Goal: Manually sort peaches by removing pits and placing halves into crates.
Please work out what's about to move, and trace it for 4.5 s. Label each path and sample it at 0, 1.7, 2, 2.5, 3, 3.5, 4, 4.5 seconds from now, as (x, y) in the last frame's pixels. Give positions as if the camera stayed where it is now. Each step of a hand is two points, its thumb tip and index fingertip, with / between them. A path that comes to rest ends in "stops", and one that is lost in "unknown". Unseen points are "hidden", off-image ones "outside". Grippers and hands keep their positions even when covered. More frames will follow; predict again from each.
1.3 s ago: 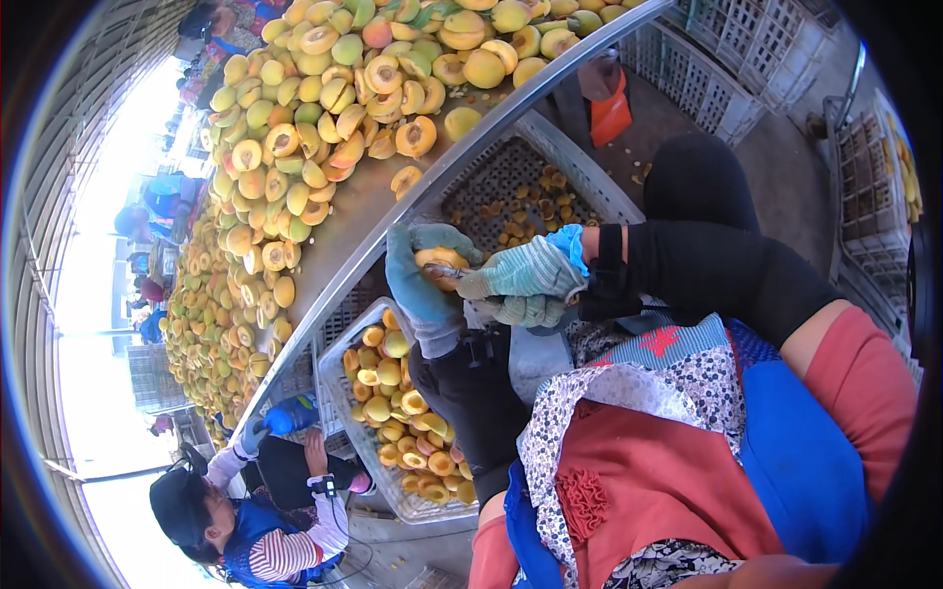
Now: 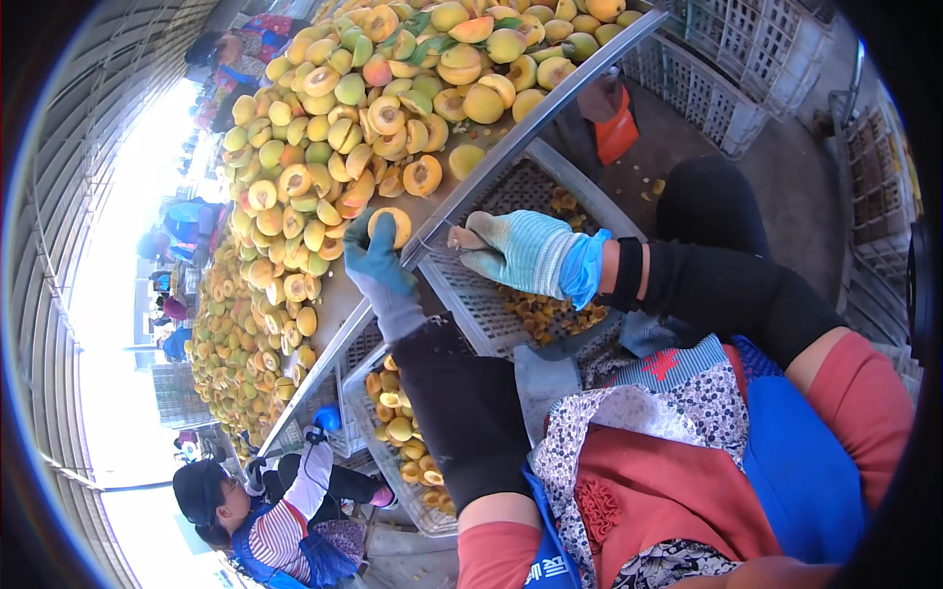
metal pitting knife: (458, 239) (456, 321) (514, 275) (491, 255) (449, 252) (454, 294) (448, 309) (469, 305)
yellow peach half: (389, 227) (439, 310) (369, 402) hidden hidden hidden hidden hidden
orange peach half: (423, 175) (423, 175) (423, 175) (416, 174) (423, 253) (426, 291) (428, 304) (450, 289)
left hand: (383, 224)/(375, 219) (395, 291)/(422, 302) (336, 379)/(356, 370) (420, 172)/(393, 174) (384, 246)/(396, 220) (381, 289)/(406, 259) (383, 294)/(425, 274) (409, 268)/(447, 260)
right hand: (469, 264)/(476, 247) (463, 337)/(496, 360) (522, 291)/(535, 274) (502, 269)/(510, 253) (456, 268)/(473, 252) (456, 310)/(471, 300) (455, 330)/(480, 352) (458, 326)/(497, 341)

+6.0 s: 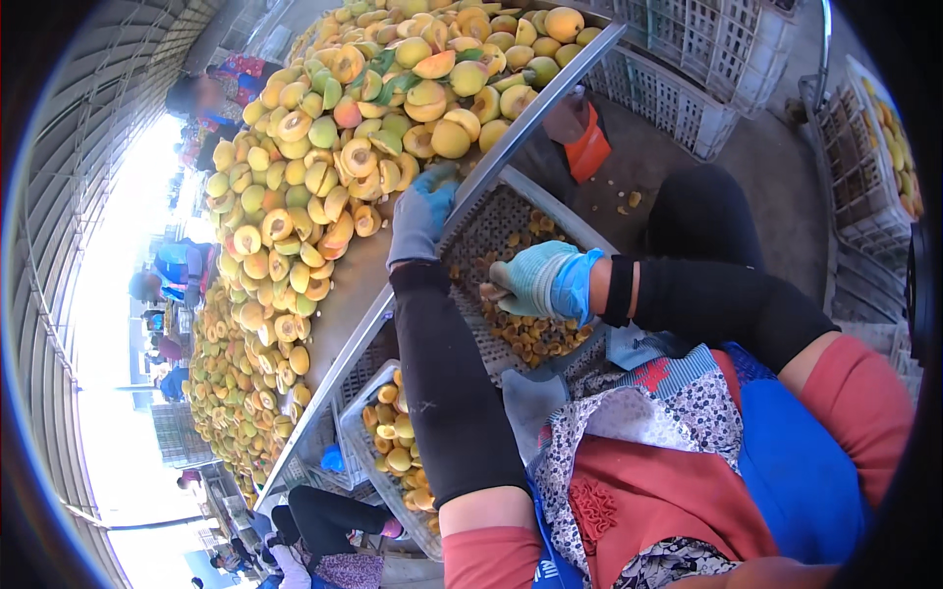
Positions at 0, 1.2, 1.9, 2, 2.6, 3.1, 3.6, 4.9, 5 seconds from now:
metal pitting knife: (491, 292) (447, 316) (433, 326) (439, 330) (497, 312) (475, 313) (466, 306) (415, 294) (416, 299)
yellow-green peach half: (445, 178) (418, 318) (416, 325) (419, 328) (390, 349) hidden hidden hidden hidden
large orange peach half: hidden hidden hidden hidden hidden hidden (348, 216) (383, 300) (385, 304)
left hand: (441, 183)/(433, 168) (360, 296)/(419, 276) (374, 307)/(408, 288) (380, 299)/(413, 285) (348, 336)/(366, 308) (332, 410)/(338, 400) (369, 225)/(341, 218) (341, 320)/(357, 278) (341, 321)/(358, 280)
right hand: (501, 298)/(509, 284) (448, 336)/(456, 337) (442, 348)/(473, 373) (442, 345)/(475, 366) (500, 328)/(513, 311) (486, 325)/(494, 303) (475, 317)/(485, 299) (423, 312)/(441, 292) (424, 317)/(441, 297)

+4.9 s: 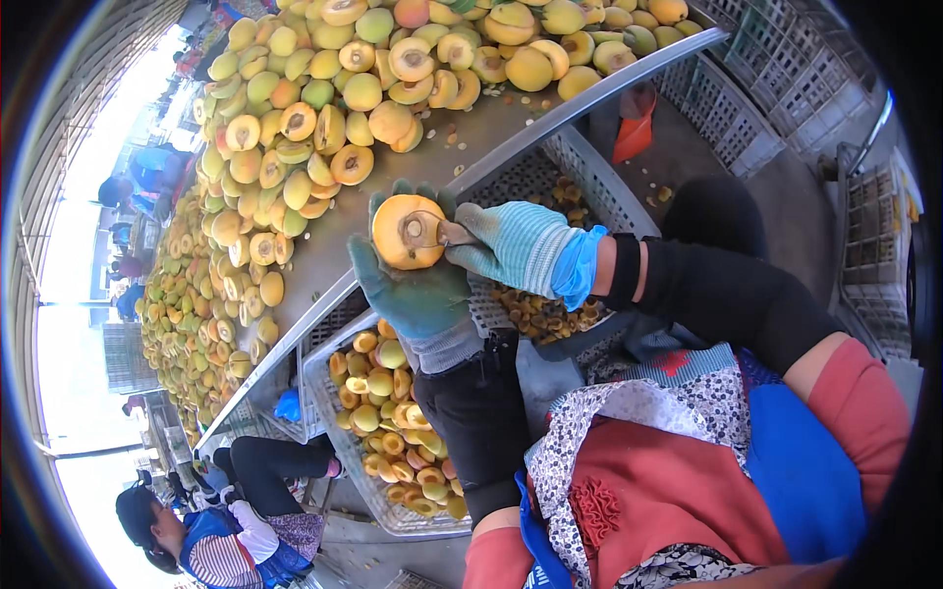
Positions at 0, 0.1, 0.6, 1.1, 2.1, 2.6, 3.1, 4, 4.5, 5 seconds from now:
metal pitting knife: (445, 233) (445, 239) (447, 247) (449, 255) (461, 260) (477, 260) (472, 261) (500, 270) (511, 235) (500, 258)
large orange peach half: (408, 231) (408, 237) (414, 236) (418, 241) (443, 240) (461, 243) (460, 248) (457, 243) hidden hidden
large yellow peach half: (271, 289) (271, 289) (271, 289) (271, 289) (271, 289) (271, 289) (271, 289) (271, 289) (271, 289) (287, 265)
left hand: (350, 247)/(379, 199) (348, 249)/(377, 203) (357, 246)/(369, 197) (363, 243)/(388, 200) (391, 222)/(423, 197) (413, 210)/(450, 198) (401, 222)/(448, 202) (390, 232)/(425, 199) (308, 397)/(312, 391) (306, 253)/(286, 253)

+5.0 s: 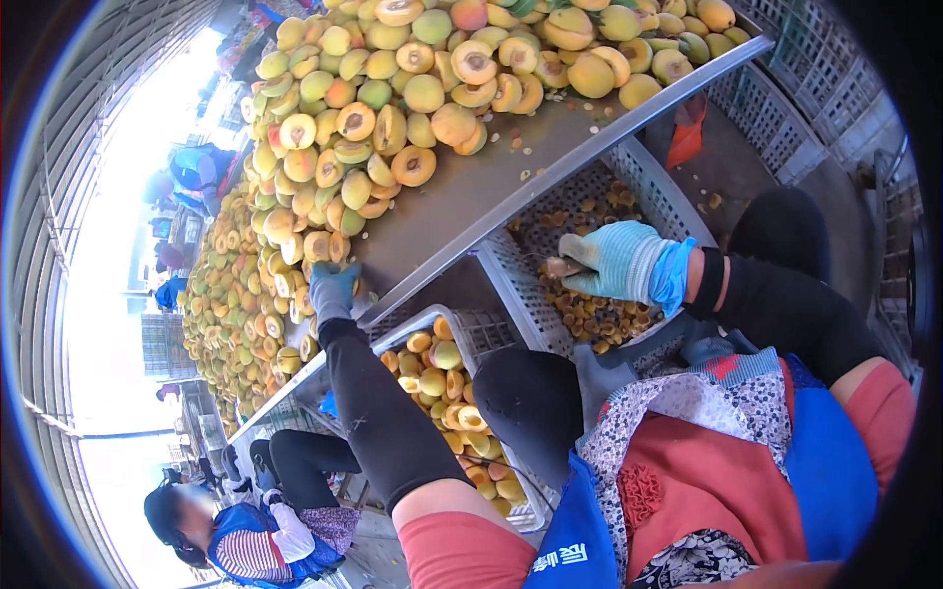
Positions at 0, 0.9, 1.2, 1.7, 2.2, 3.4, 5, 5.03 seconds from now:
metal pitting knife: (558, 268) (521, 274) (526, 285) (529, 258) (532, 278) (531, 285) (554, 240) (556, 238)
large yellow peach half: (333, 274) (494, 274) (504, 282) (494, 258) (509, 271) (507, 286) hidden hidden
left hand: (353, 262)/(331, 262) (429, 255)/(474, 217) (448, 255)/(492, 235) (438, 251)/(462, 218) (451, 255)/(480, 229) (444, 263)/(485, 239) (400, 231)/(383, 221) (413, 199)/(391, 192)
right hand: (570, 281)/(578, 257) (527, 294)/(527, 267) (528, 309)/(527, 298) (535, 277)/(543, 261) (534, 292)/(544, 284) (530, 297)/(550, 291) (568, 257)/(583, 238) (568, 257)/(581, 238)

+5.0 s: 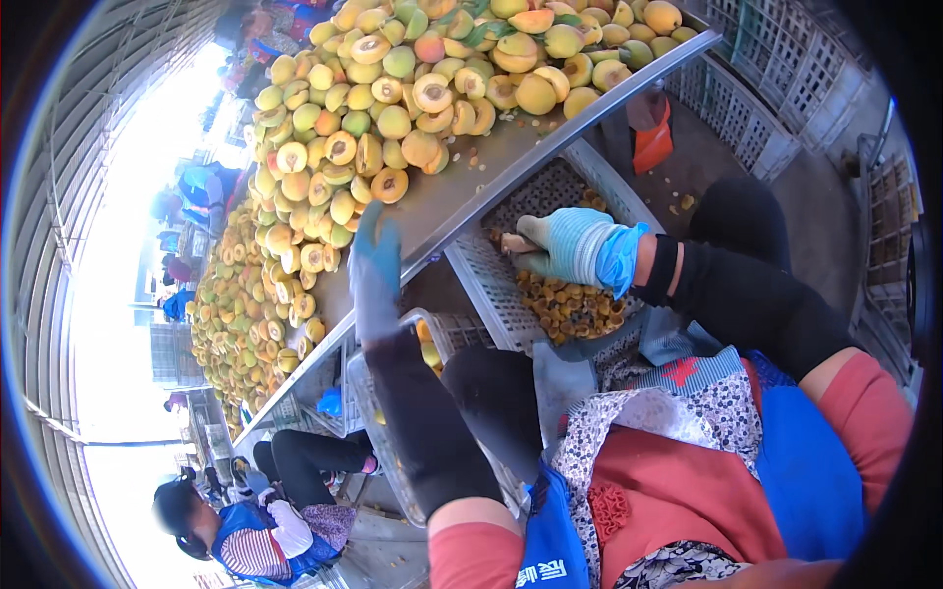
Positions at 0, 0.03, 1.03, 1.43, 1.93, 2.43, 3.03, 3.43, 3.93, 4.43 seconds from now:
metal pitting knife: (513, 243) (514, 241) (486, 203) (479, 249) (480, 271) (483, 271) (487, 251) (482, 260) (493, 268) (501, 272)
orange peach half with dark pit: (389, 184) (389, 184) (445, 218) (453, 247) (451, 263) (458, 264) (462, 246) (453, 255) (470, 261) (480, 266)
left hand: (381, 236)/(371, 227) (395, 209)/(379, 202) (435, 226)/(414, 188) (399, 250)/(426, 214) (392, 261)/(425, 228) (401, 253)/(435, 227) (412, 248)/(433, 213) (401, 252)/(435, 214) (423, 246)/(458, 219) (433, 236)/(470, 220)
right hand: (523, 258)/(540, 241) (523, 258)/(539, 241) (471, 229)/(480, 228) (486, 265)/(504, 248) (478, 287)/(484, 282) (482, 283)/(492, 279) (478, 271)/(484, 280) (482, 276)/(499, 269) (490, 277)/(510, 277) (495, 281)/(513, 286)

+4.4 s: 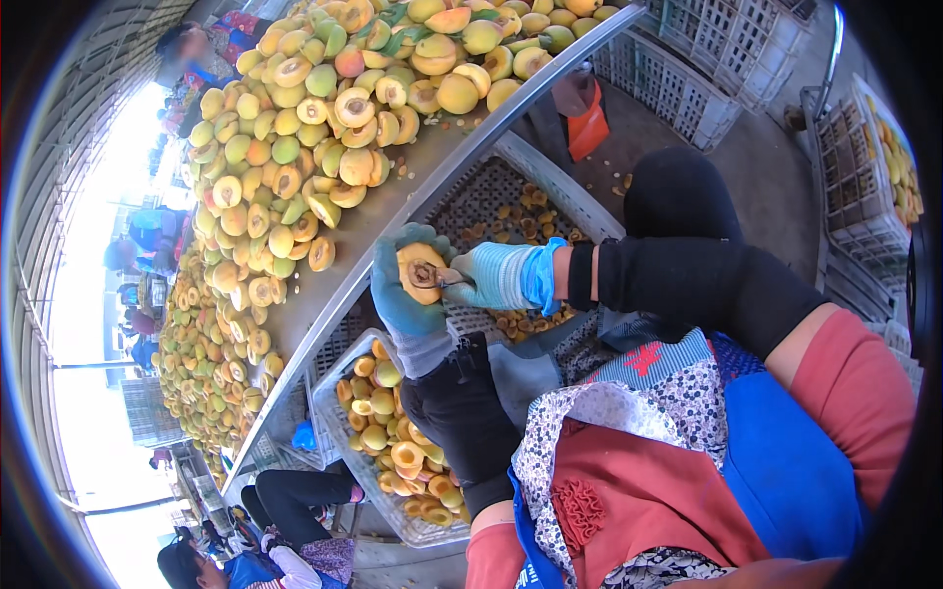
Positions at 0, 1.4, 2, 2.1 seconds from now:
metal pitting knife: (445, 277) (478, 263) (457, 244) (454, 245)
orange peach half with dark pit: (420, 272) (322, 391) hidden hidden
left hand: (369, 248)/(405, 226) (291, 380)/(301, 358) (323, 243)/(299, 254) (328, 244)/(305, 248)
right hand: (440, 286)/(461, 290) (495, 268)/(504, 256) (465, 253)/(480, 240) (461, 254)/(474, 239)

